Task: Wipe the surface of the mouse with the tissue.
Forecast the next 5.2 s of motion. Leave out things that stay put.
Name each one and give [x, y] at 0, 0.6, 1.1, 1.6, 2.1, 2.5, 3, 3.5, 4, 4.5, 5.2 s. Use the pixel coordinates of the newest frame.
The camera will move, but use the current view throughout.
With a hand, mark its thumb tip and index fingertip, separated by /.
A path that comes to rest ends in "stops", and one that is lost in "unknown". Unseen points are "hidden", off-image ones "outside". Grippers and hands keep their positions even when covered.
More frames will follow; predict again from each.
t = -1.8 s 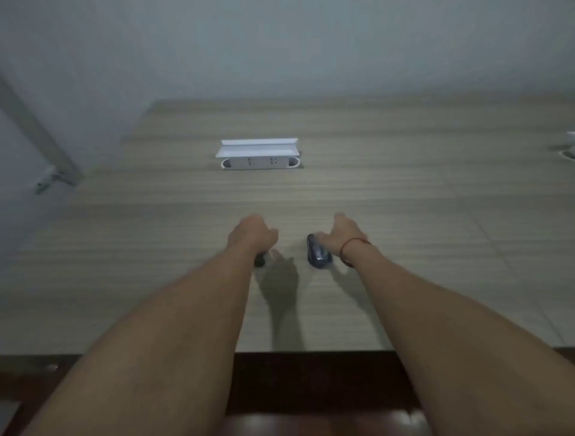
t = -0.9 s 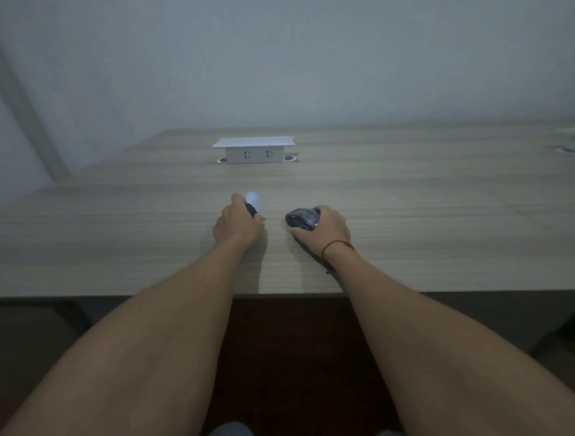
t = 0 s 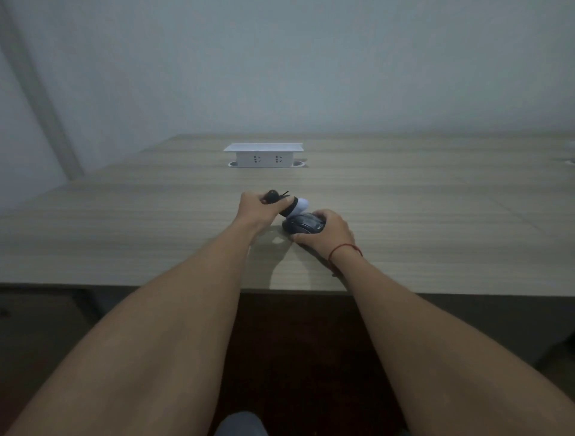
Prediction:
black brush with white bristles: [287, 203] [276, 212] [285, 197] [288, 203] [300, 201] [282, 214] [280, 207] [283, 215] [284, 217] [282, 217] [271, 208]
left hand: [291, 199]/[282, 201] [283, 204]/[271, 212] [288, 185]/[281, 201] [293, 193]/[285, 202] [303, 195]/[295, 201] [288, 202]/[279, 209] [283, 193]/[279, 205] [283, 199]/[272, 209] [282, 196]/[271, 205] [286, 200]/[277, 212] [270, 191]/[269, 203]
right hand: [287, 237]/[307, 217] [287, 236]/[306, 217] [286, 235]/[306, 220] [289, 232]/[310, 220] [293, 232]/[310, 223] [292, 233]/[313, 218] [311, 214]/[307, 222] [309, 211]/[312, 218] [311, 208]/[315, 218] [310, 209]/[314, 220] [292, 213]/[316, 220]

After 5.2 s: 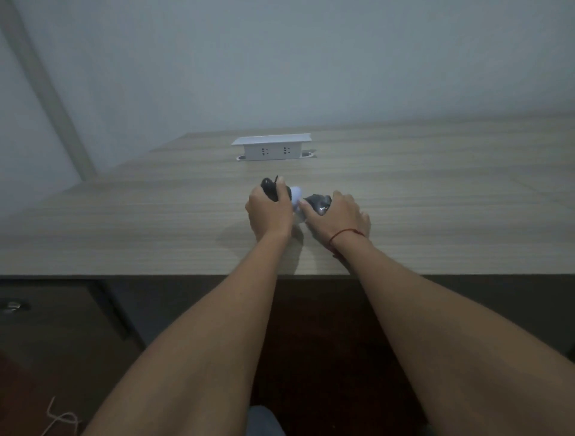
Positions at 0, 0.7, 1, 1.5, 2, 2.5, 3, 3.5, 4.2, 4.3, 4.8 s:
dark computer mouse: [317, 205] [313, 209] [309, 210] [306, 211] [304, 212] [314, 207] [313, 209] [313, 211] stops
black brush with white bristles: [281, 191] [280, 196] [280, 186] [275, 192] [271, 198] [280, 199] [278, 201] [283, 198] [294, 187] [290, 199] [291, 198]
left hand: [279, 176]/[279, 189] [279, 179]/[271, 190] [282, 174]/[273, 184] [278, 182]/[270, 189] [275, 186]/[264, 193] [280, 184]/[273, 194] [285, 188]/[277, 199] [288, 183]/[278, 195] [298, 176]/[286, 187] [296, 180]/[284, 189] [296, 181]/[285, 191]
right hand: [303, 198]/[327, 206] [304, 219]/[317, 208] [294, 220]/[315, 199] [297, 221]/[310, 204] [301, 220]/[317, 194] [313, 199]/[328, 191] [310, 208]/[336, 183] [294, 211]/[329, 186] [295, 217]/[324, 188] [296, 217]/[325, 187] [302, 219]/[327, 187]

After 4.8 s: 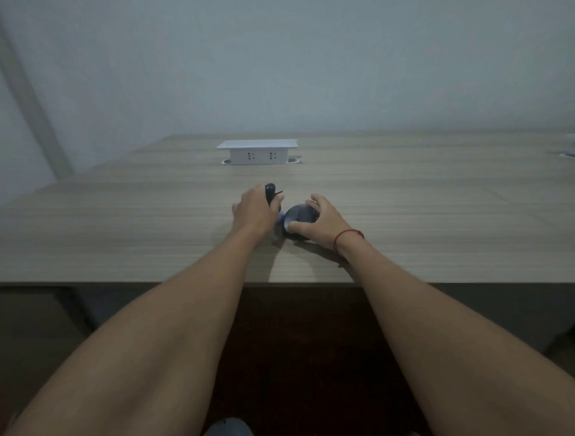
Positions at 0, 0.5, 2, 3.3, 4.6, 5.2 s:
black brush with white bristles: [275, 204] [271, 208] [278, 211] [274, 184] [279, 212] [277, 214]
left hand: [281, 187]/[269, 197] [273, 191]/[264, 203] [283, 196]/[271, 201] [276, 172]/[266, 183] [286, 196]/[274, 212] [281, 199]/[272, 210]
right hand: [286, 226]/[312, 194] [292, 223]/[308, 198] [290, 231]/[308, 205] [291, 230]/[312, 193] [298, 219]/[309, 202] [293, 219]/[310, 200]

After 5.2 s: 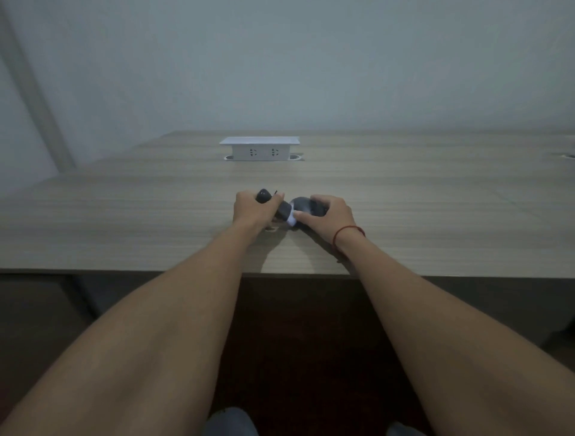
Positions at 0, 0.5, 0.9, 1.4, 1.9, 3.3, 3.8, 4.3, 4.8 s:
black brush with white bristles: [279, 208] [280, 209] [268, 197] [274, 199] [287, 195] [280, 198] [273, 213] [293, 200] [279, 205]
left hand: [282, 193]/[274, 204] [286, 197]/[276, 203] [273, 180]/[265, 193] [282, 185]/[268, 195] [294, 183]/[279, 195] [287, 186]/[277, 196] [278, 201]/[268, 211] [297, 182]/[283, 198] [288, 190]/[272, 201]
right hand: [294, 213]/[312, 195] [305, 207]/[313, 194] [285, 220]/[318, 196] [308, 227]/[302, 203] [315, 201]/[317, 203] [292, 214]/[311, 194] [299, 204]/[306, 200] [312, 201]/[306, 213] [308, 201]/[305, 216]

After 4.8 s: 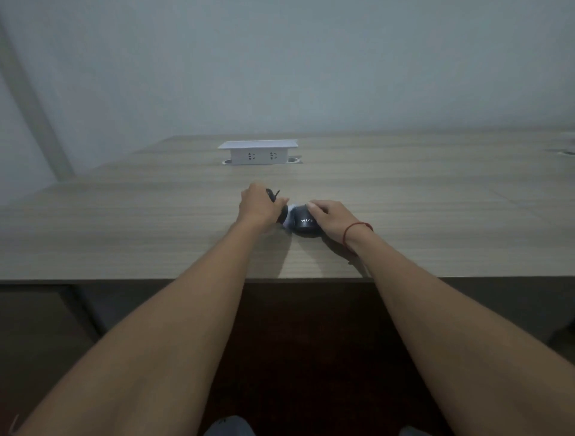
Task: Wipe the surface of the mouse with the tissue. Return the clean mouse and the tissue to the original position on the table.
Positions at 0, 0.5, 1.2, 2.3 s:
dark computer mouse: [306, 220] [306, 218] [306, 216] [333, 207]
left hand: [287, 194]/[272, 205] [287, 199]/[273, 205] [271, 209]/[254, 206] [293, 223]/[257, 216]
right hand: [308, 204]/[305, 220] [310, 199]/[307, 214] [318, 198]/[323, 195] [331, 219]/[342, 213]

